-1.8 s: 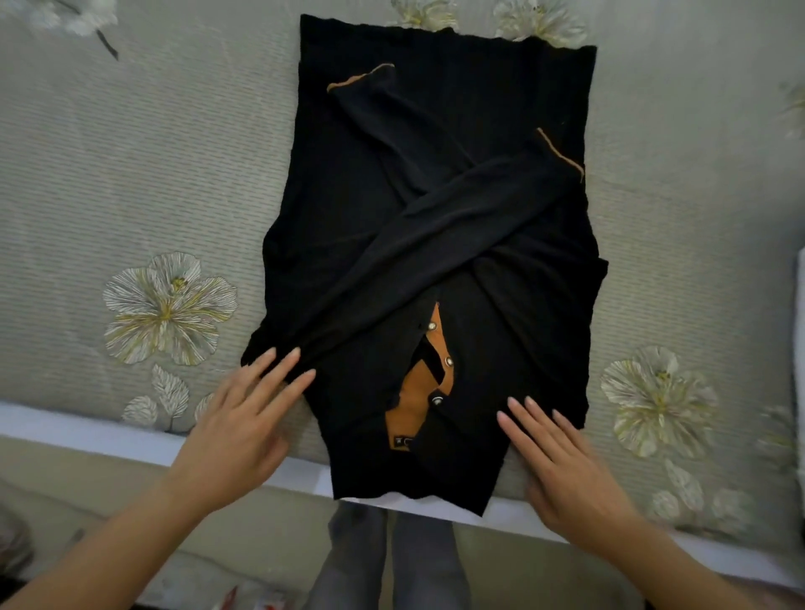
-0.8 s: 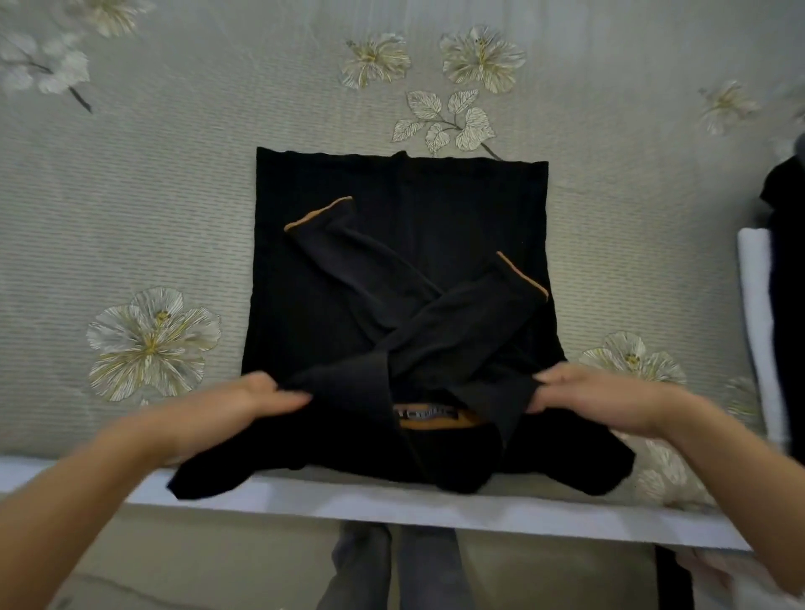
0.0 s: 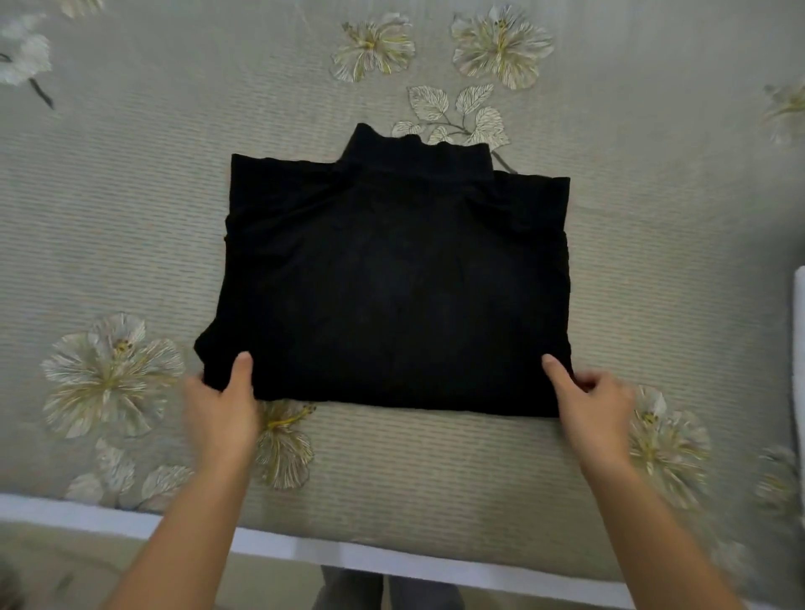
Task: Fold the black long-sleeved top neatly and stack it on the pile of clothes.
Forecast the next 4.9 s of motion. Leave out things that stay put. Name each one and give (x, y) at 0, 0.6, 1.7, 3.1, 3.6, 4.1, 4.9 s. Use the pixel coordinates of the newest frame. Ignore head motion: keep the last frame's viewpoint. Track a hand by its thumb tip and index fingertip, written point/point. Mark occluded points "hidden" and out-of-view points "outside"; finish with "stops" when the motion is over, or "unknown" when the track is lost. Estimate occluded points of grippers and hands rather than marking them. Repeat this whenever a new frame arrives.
black collared top with orange trim: (396, 289) (397, 313) (304, 286) (290, 351) (297, 360) (302, 381) outside
left hand: (247, 354)/(228, 362) (358, 371)/(318, 331) (291, 348)/(294, 311) (235, 382)/(204, 346) (185, 399)/(144, 378) (165, 396)/(154, 354) outside
right hand: (545, 358)/(559, 382) (586, 345)/(583, 355) (390, 169)/(412, 123) (295, 357)/(296, 305) (375, 296)/(418, 275) (399, 347)/(402, 328) unknown

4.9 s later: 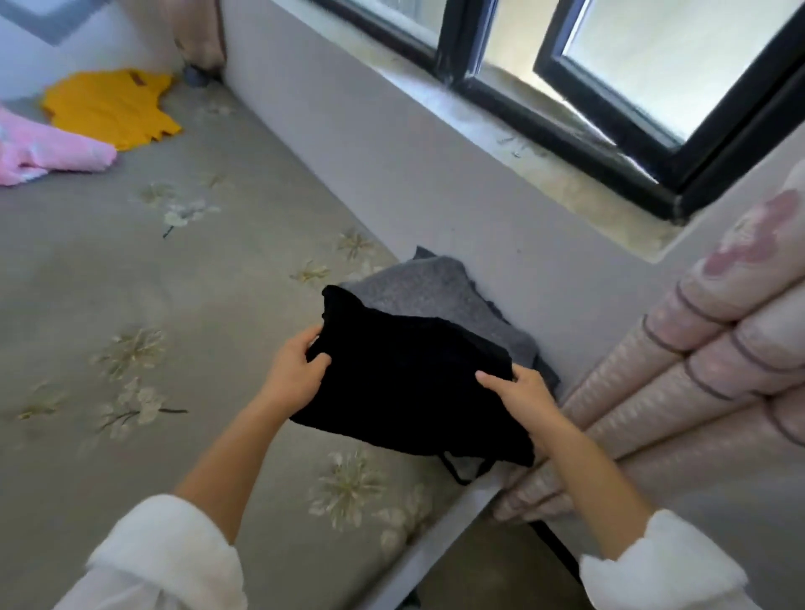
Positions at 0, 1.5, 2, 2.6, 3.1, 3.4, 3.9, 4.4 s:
black collared top with orange trim: (409, 381) (451, 314) stops
left hand: (325, 352)/(338, 323) (382, 359)/(382, 344) outside unknown
right hand: (473, 371)/(471, 366) (431, 376)/(448, 351) outside unknown

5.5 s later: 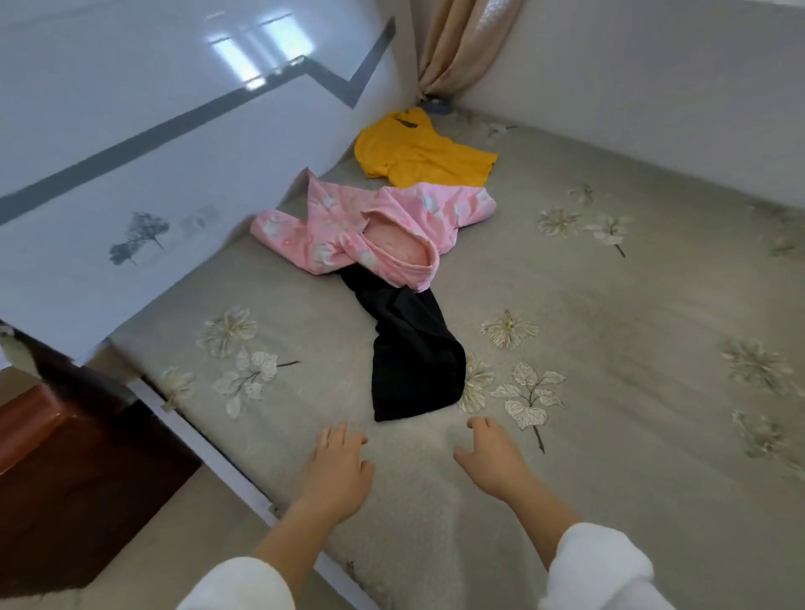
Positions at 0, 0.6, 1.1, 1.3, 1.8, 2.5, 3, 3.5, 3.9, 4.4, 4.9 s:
plain black round-neck top: (413, 346) (413, 346) (381, 364) (370, 342) (482, 182) (468, 395) (481, 386) (475, 447) (482, 469) (512, 394) (578, 374)
left hand: (368, 453)/(364, 429) (386, 411)/(393, 392) (346, 444)/(348, 446) (345, 385)/(338, 399) (360, 294)/(379, 231) (507, 249)/(503, 269) (505, 207)/(522, 257) (527, 313)/(534, 343) (526, 362)/(550, 375) (482, 227)/(501, 226) (483, 185)/(454, 187)
right hand: (455, 443)/(468, 420) (444, 398)/(436, 374) (404, 432)/(409, 440) (393, 390)/(416, 399) (506, 71)/(488, 94) (586, 355)/(584, 315) (579, 324)/(541, 354) (522, 389)/(528, 381) (528, 398)/(507, 399) (747, 348)/(728, 344) outside

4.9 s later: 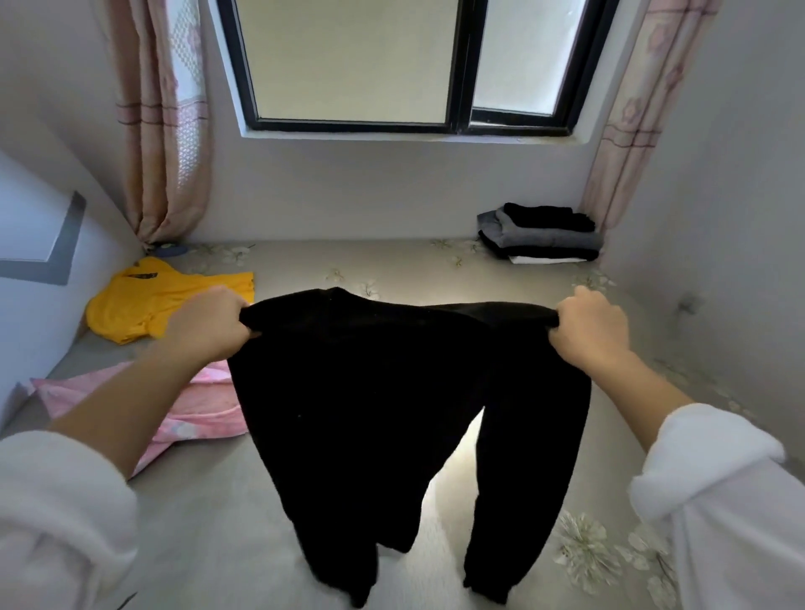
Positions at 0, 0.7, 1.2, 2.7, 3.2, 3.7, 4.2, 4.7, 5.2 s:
plain black round-neck top: (390, 409) (463, 323) (451, 439) (456, 448) (469, 438) (474, 441) (442, 455) (449, 453) (449, 453)
left hand: (258, 326)/(237, 338) (344, 345)/(348, 318) (383, 546)/(368, 518) (530, 489)/(515, 468) (531, 488)/(516, 468) (568, 507)/(553, 482) (571, 541)/(562, 517) (447, 435)/(436, 413) (381, 447)/(368, 430)
right hand: (556, 323)/(565, 326) (587, 317)/(573, 293) (566, 520)/(559, 486) (576, 419)/(580, 421) (639, 441)/(629, 444) (594, 391)/(617, 381) (514, 466)/(502, 440) (488, 462)/(482, 436) (444, 469)/(439, 446)

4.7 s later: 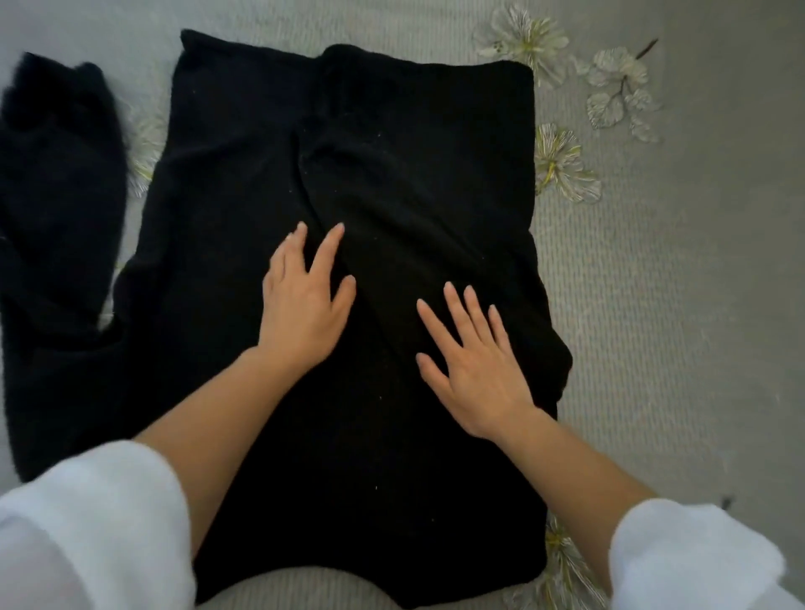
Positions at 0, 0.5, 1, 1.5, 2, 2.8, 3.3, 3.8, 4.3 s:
plain black round-neck top: (346, 314) (346, 314) (323, 302) (282, 306) (216, 316) (333, 326) (323, 319) (350, 317) (328, 316)
left hand: (349, 275)/(335, 222) (149, 285)/(118, 236) outside outside outside (186, 471)/(190, 381) (190, 448)/(216, 395) (211, 417)/(196, 346) (225, 427)/(212, 341)
right hand: (420, 351)/(427, 293) (307, 356)/(320, 297) (182, 392)/(190, 331) (188, 390)/(195, 332) (159, 400)/(159, 336) (295, 337)/(333, 304) (359, 186)/(372, 166) (445, 205)/(462, 199) (379, 319)/(400, 263)

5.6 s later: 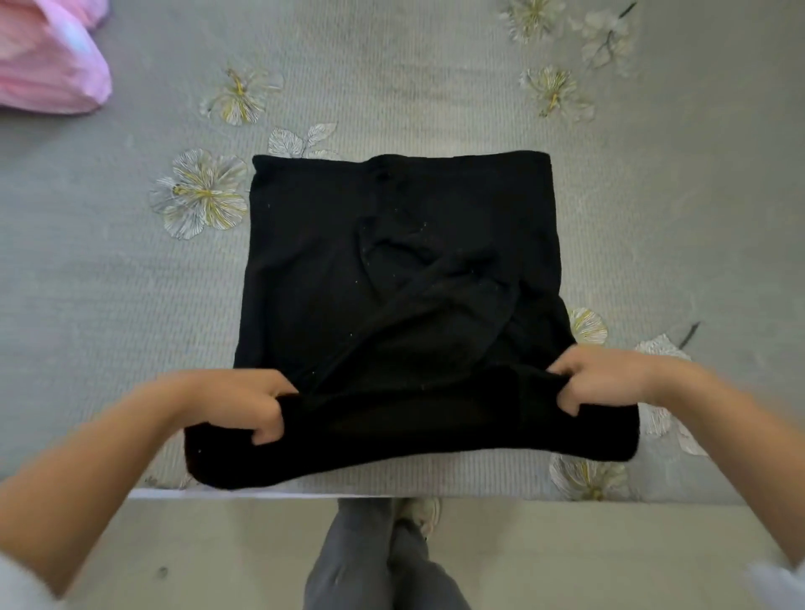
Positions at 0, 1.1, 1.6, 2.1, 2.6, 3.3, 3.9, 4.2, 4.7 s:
plain black round-neck top: (405, 327) (400, 242) (400, 242) (398, 252) (383, 228) (306, 252) (322, 300) (318, 294) (332, 304)
left hand: (259, 441)/(267, 433) (345, 245)/(336, 213) (418, 273)/(399, 238) (547, 318)/(515, 267) (479, 284)/(484, 241) (284, 335)/(299, 334) (212, 321)/(202, 316) (293, 308)/(258, 274) (275, 314)/(234, 284)
right hand: (574, 413)/(572, 412) (463, 251)/(475, 220) (528, 269)/(541, 236) (546, 212)/(554, 218) (500, 162)/(485, 168) (319, 209)/(325, 177) (433, 306)/(445, 338) (315, 269)/(310, 221) (394, 246)/(415, 200)

